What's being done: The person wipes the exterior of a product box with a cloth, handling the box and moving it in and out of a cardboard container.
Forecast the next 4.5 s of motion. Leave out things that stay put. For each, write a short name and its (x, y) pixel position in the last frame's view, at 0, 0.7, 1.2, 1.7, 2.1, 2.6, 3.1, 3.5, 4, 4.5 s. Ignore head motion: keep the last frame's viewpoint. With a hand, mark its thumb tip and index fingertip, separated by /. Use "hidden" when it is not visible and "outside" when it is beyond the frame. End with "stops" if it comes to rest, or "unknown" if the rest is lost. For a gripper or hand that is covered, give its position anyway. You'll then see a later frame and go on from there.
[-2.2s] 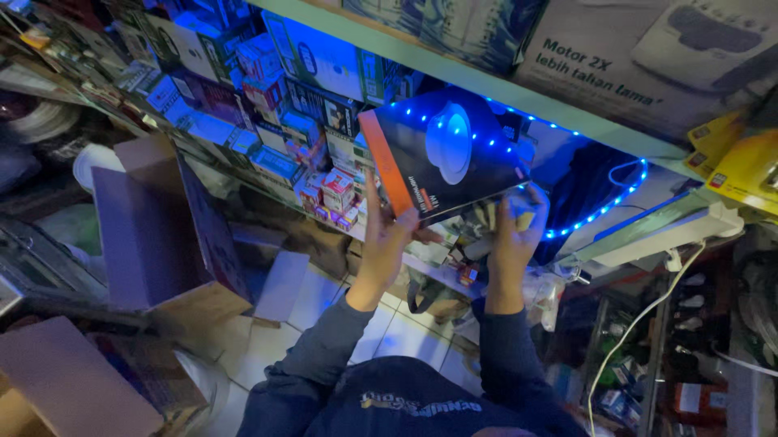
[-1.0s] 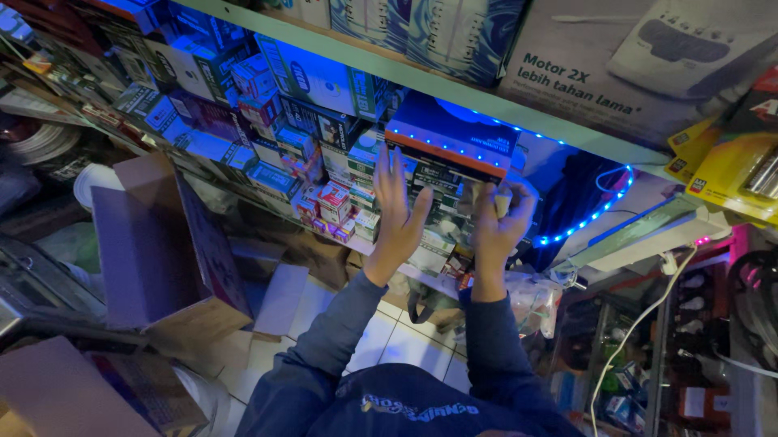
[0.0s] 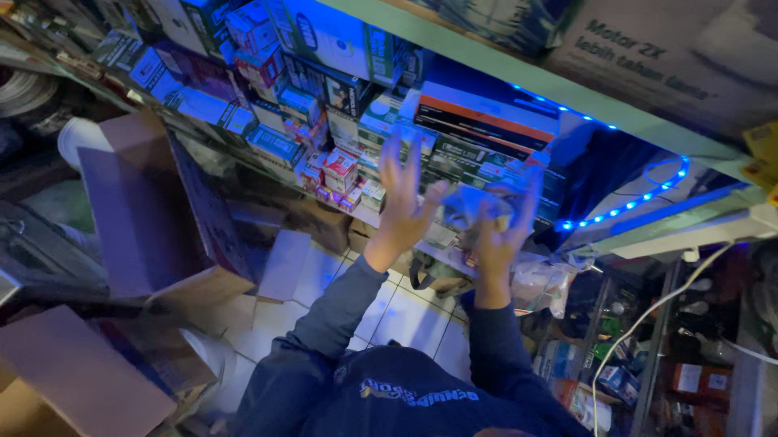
black and orange LED downlight box: hidden hidden hidden (174, 225) (174, 225) (174, 225) (167, 221) (171, 230) (155, 241) (126, 228)
pale yellow cloth: (474, 209) (479, 224) (320, 246) (199, 292) (134, 286) (141, 240) (145, 230) (163, 238) (147, 234) (104, 219)
left hand: (445, 184)/(416, 134) (452, 200)/(426, 147) (304, 239)/(318, 227) (145, 281)/(151, 276) (118, 276)/(87, 270) (182, 248)/(160, 248) (195, 241)/(169, 243) (193, 247)/(164, 245) (166, 252)/(147, 255) (139, 255)/(117, 251)
right hand: (485, 201)/(531, 167) (488, 218)/(522, 191) (336, 228)/(322, 209) (246, 256)/(234, 260) (103, 302)/(114, 266) (121, 252)/(130, 222) (135, 249)/(129, 224) (158, 256)/(147, 234) (144, 251)/(119, 240) (96, 236)/(70, 217)

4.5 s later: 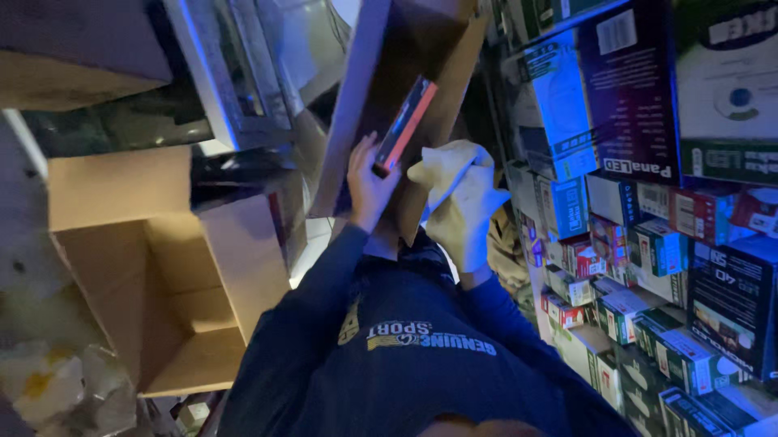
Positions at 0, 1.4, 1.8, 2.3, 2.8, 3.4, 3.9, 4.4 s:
black and orange LED downlight box: (405, 124) outside outside outside outside outside outside outside
pale yellow cloth: (461, 197) outside outside outside outside outside outside outside
left hand: (395, 165)/(380, 143) outside outside outside outside outside outside outside
right hand: (429, 195)/(431, 162) outside outside outside outside outside outside outside

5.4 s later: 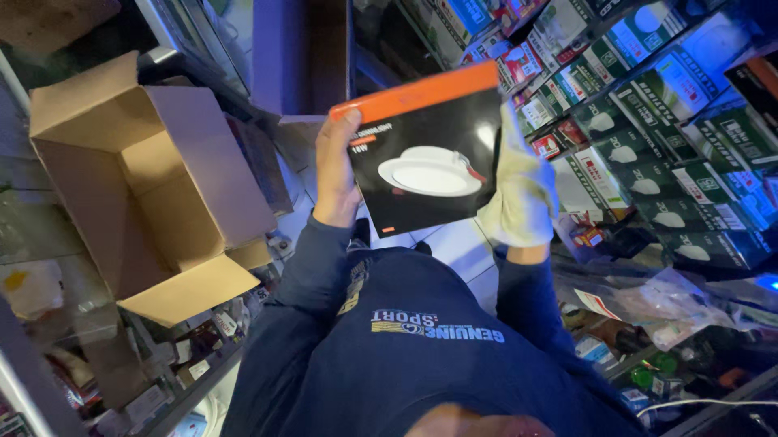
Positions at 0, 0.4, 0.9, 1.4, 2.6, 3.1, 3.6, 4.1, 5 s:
black and orange LED downlight box: (423, 155) (405, 109) (415, 115) (414, 106) (446, 101) (464, 128) (422, 113) (407, 90) (414, 94)
pale yellow cloth: (520, 188) (549, 194) (468, 137) (518, 200) (457, 173) (455, 178) (520, 168) (444, 177) (476, 159)
left hand: (354, 118)/(366, 108) (325, 101)/(336, 95) (385, 127)/(374, 104) (332, 98)/(341, 73) (428, 136)/(421, 100) (414, 132)/(415, 107) (365, 125)/(356, 90) (331, 111)/(329, 80) (320, 108)/(358, 91)
right hand: (494, 178)/(504, 133) (531, 171)/(540, 155) (459, 119)/(461, 99) (519, 184)/(512, 172) (435, 158)/(440, 133) (424, 198)/(421, 187) (470, 149)/(474, 141) (444, 185)/(445, 174) (435, 150)/(465, 106)

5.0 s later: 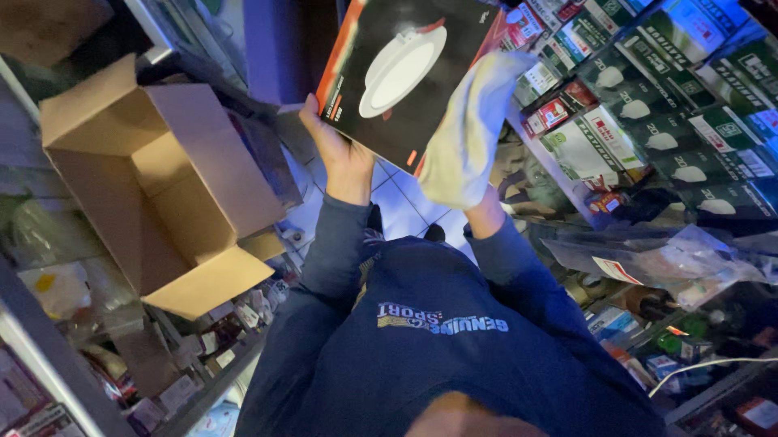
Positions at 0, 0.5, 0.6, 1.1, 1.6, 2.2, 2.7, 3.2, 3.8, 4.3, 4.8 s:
black and orange LED downlight box: (405, 70) (390, 74) (403, 90) (444, 170) (420, 149) (539, 195) (572, 192) (483, 159) (398, 100) (318, 44) (247, 45)
pale yellow cloth: (470, 131) (479, 197) (526, 159) (540, 136) (592, 239) (565, 240) (590, 248) (507, 193) (441, 107) (403, 88) (313, 27)
narrow open cardboard box: (289, 61) (289, 61) (289, 61) (289, 61) (289, 61) (289, 61) (289, 61) (289, 61) (289, 61) (289, 61) (284, 15)
left hand: (310, 95)/(346, 73) (304, 99)/(335, 79) (312, 97)/(343, 81) (383, 116)/(414, 121) (366, 157)/(389, 149) (473, 185)/(492, 176) (567, 196)/(560, 158) (488, 177)/(474, 131) (392, 115)/(388, 81) (298, 57)/(290, 40) (236, 60)/(218, 51)
right hand: (428, 126)/(454, 75) (457, 185)/(473, 156) (498, 157)/(517, 133) (516, 102)/(514, 68) (567, 214)/(564, 203) (543, 241)/(547, 233) (538, 247)/(567, 218) (493, 208)/(496, 195) (423, 142)/(419, 121) (401, 87)/(412, 75) (295, 46)/(314, 20)

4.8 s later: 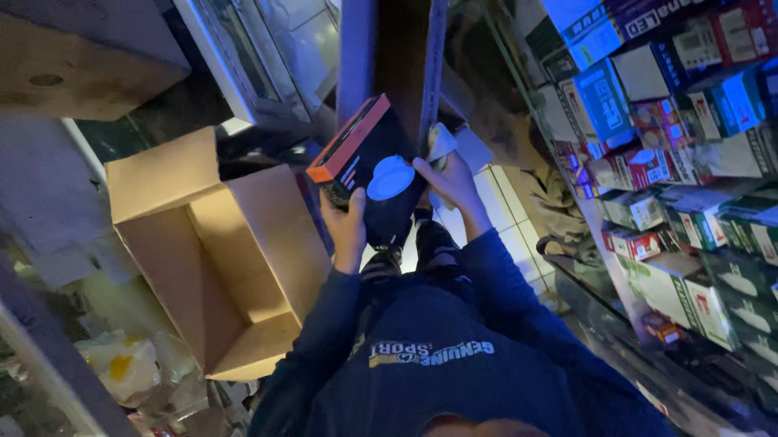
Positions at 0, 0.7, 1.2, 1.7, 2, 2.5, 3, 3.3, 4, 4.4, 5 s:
black and orange LED downlight box: (374, 172) (355, 169) (418, 253) (489, 360) (511, 394) (521, 408) (529, 390) (518, 360) (517, 321) (582, 339) (633, 340)
pale yellow cloth: (440, 143) (455, 119) (529, 258) (562, 398) (562, 401) (563, 396) (559, 378) (559, 344) (565, 319) (630, 349) (666, 409)
narrow open cardboard box: (391, 73) (392, 89) (440, 195) (490, 332) (499, 359) (572, 403) (572, 403) (572, 403) hidden hidden hidden
left hand: (361, 191)/(342, 172) (357, 194)/(332, 171) (410, 281)/(394, 248) (477, 382)/(470, 356) (503, 410)/(500, 386) (516, 421)/(511, 399) (522, 407)/(520, 383) (508, 378)/(507, 350) (506, 343)/(498, 313) (565, 361)/(565, 328) (594, 367)/(593, 327)
right hand: (417, 164)/(440, 130) (437, 143)/(440, 123) (512, 294)/(515, 276) (544, 425)/(549, 404) (544, 424)/(553, 407) (552, 408)/(558, 400) (551, 388)/(559, 371) (542, 356)/(552, 339) (541, 336)/(554, 318) (601, 359)/(620, 344) outside/(684, 417)

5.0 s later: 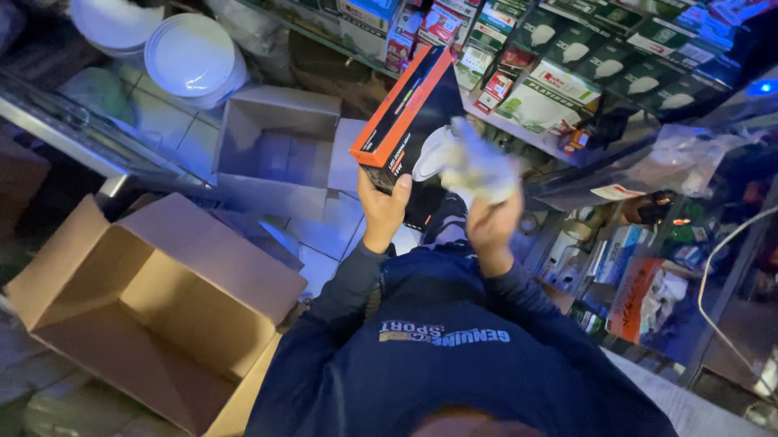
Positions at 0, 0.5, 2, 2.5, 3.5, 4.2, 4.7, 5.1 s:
black and orange LED downlight box: (413, 131) (457, 115) (471, 72) (471, 9) (449, 46) (443, 86) (396, 53) (410, 43)
pale yellow cloth: (479, 165) (499, 104) outside (518, 83) (553, 54) (574, 18) (542, 94) (491, 109)
left hand: (408, 176)/(384, 147) (457, 185)/(430, 133) (458, 158)/(453, 93) (467, 105)/(450, 41) (421, 78)/(405, 45) (360, 74)/(383, 53) (320, 59)/(355, 39) (330, 60)/(359, 43)
right hand: (505, 181)/(494, 159) (484, 137)/(489, 111) (578, 27)/(573, 4) (570, 82)/(540, 43) (526, 81)/(534, 58) (550, 8)/outside (509, 71)/(508, 52) (528, 80)/(529, 60)

